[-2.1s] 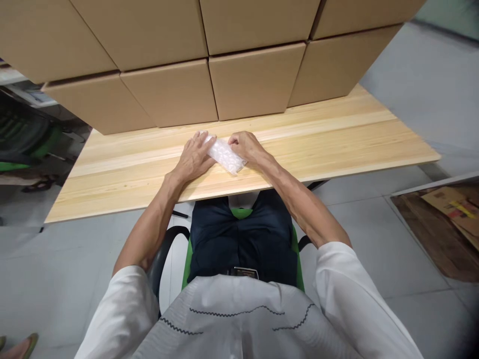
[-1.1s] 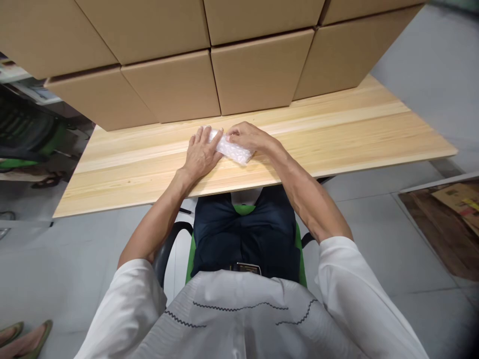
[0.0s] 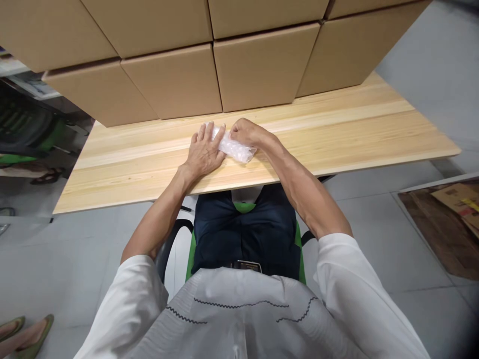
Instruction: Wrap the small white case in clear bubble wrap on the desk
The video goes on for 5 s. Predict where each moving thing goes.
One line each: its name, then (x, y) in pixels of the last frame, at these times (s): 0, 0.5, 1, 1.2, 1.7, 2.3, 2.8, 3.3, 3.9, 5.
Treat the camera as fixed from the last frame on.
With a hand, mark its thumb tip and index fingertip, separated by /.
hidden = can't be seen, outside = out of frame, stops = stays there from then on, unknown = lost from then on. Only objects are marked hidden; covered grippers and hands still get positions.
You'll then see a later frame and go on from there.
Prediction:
clear bubble wrap sheet: (234, 148) (234, 149) (234, 149) (235, 149) (229, 152) (226, 147) (232, 151) (230, 150) (230, 139) (225, 140)
left hand: (229, 150)/(222, 126) (229, 151)/(223, 127) (233, 155)/(224, 128) (234, 157)/(224, 128) (233, 158)/(222, 129) (234, 162)/(221, 125) (225, 164)/(221, 123) (210, 154)/(225, 130) (210, 156)/(211, 129) (203, 161)/(200, 131)
right hand: (230, 139)/(236, 141) (225, 139)/(236, 142) (230, 139)/(238, 142) (233, 137)/(242, 142) (217, 145)/(213, 139) (228, 158)/(221, 141) (261, 160)/(255, 151) (269, 159)/(263, 159) stops

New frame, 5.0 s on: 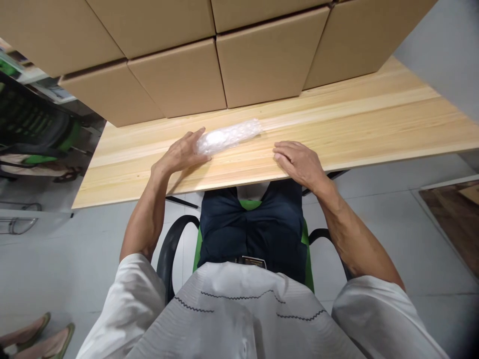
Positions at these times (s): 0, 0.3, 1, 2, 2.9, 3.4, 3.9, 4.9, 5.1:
clear bubble wrap sheet: (229, 137) (230, 135) (227, 136) (229, 134) (231, 132) (234, 129) (234, 129) (237, 126) (221, 113)
left hand: (208, 158)/(205, 128) (208, 155)/(206, 132) (119, 132)/(143, 154) (211, 152)/(201, 122) (218, 153)/(208, 132) (226, 149)/(216, 128) (224, 146)/(214, 129) (228, 143)/(221, 123) (219, 132)/(210, 117)

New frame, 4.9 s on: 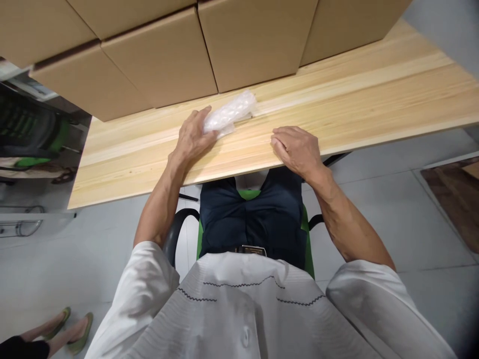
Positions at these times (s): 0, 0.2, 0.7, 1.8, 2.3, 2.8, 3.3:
clear bubble wrap sheet: (230, 113) (212, 99) (188, 91) (172, 110) (205, 127) (208, 131) (211, 135)
left hand: (221, 132)/(213, 110) (211, 120)/(201, 105) (191, 100)/(189, 108) (172, 93)/(183, 107) (180, 100)/(186, 112) (181, 96)/(194, 111) (207, 123)/(205, 119)
right hand: (275, 141)/(267, 142) (275, 140)/(267, 142) (275, 141)/(267, 143) (241, 149)/(234, 151) (265, 144)/(261, 148) (232, 139)/(225, 136) (222, 139)/(211, 127)

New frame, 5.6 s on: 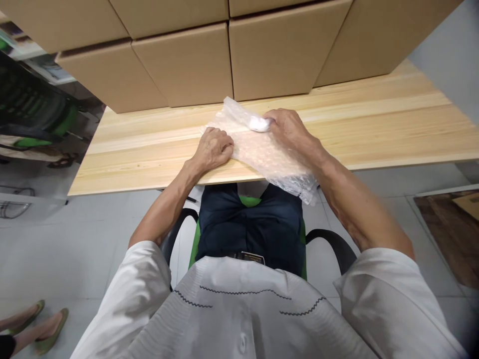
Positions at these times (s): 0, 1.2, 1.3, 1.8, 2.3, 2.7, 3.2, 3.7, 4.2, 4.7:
clear bubble wrap sheet: (262, 152) (266, 147) (268, 148) (270, 147) (271, 143) (262, 147) (268, 146) (271, 148) (271, 150) (266, 143)
small white case: (259, 124) (266, 121) (270, 117) (268, 128) (321, 112) (334, 110) (344, 114) stops
left hand: (228, 148)/(230, 151) (239, 156)/(237, 147) (239, 156)/(237, 147) (241, 156)/(232, 156) (238, 157)/(228, 156) (234, 161)/(223, 162) (242, 168)/(239, 148) (253, 172)/(242, 150) (253, 176)/(242, 153) (252, 167)/(236, 153)
right hand: (269, 121)/(260, 122) (264, 125)/(257, 119) (269, 121)/(263, 121) (269, 132)/(259, 129) (318, 112)/(312, 112) (329, 104)/(324, 111) (211, 159)/(204, 154) (213, 134)/(212, 124) (220, 121)/(221, 110) (198, 150)/(201, 137)

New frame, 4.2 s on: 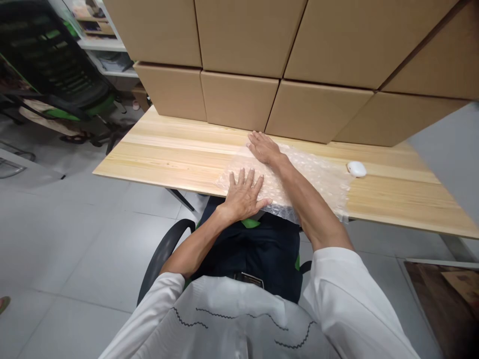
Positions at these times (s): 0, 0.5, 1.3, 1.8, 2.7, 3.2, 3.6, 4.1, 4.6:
clear bubble wrap sheet: (288, 179) (288, 172) (292, 177) (285, 171) (276, 171) (274, 171) (274, 169) (273, 169) (285, 168)
left hand: (269, 199)/(262, 174) (271, 190)/(257, 173) (257, 201)/(244, 177) (258, 156)/(247, 145) (258, 164)/(243, 146) (256, 162)/(242, 144) (252, 158)/(240, 141) (237, 153)/(230, 140) (269, 167)/(260, 153)
right hand: (248, 142)/(250, 133) (225, 161)/(227, 151) (259, 161)/(260, 148) (238, 159)/(236, 145) (284, 150)/(290, 140) (299, 149)/(309, 141) (301, 149)/(314, 141) (304, 149)/(316, 143) (253, 167)/(254, 152)

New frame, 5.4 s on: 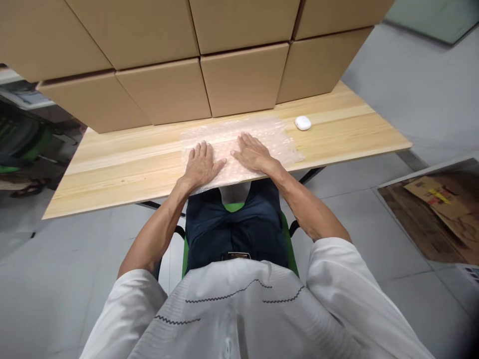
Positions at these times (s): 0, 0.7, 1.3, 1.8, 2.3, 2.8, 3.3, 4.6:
left hand: (223, 159)/(210, 145) (223, 160)/(206, 147) (221, 158)/(206, 144) (220, 155)/(205, 142) (219, 157)/(206, 142) (219, 157)/(207, 143) (203, 188)/(198, 160) (200, 190)/(201, 167)
right hand: (229, 151)/(236, 136) (258, 146)/(267, 133) (228, 151)/(237, 139) (227, 169)/(233, 151) (251, 167)/(258, 149) (272, 161)/(280, 146) (204, 194)/(202, 166) (241, 186)/(237, 154)

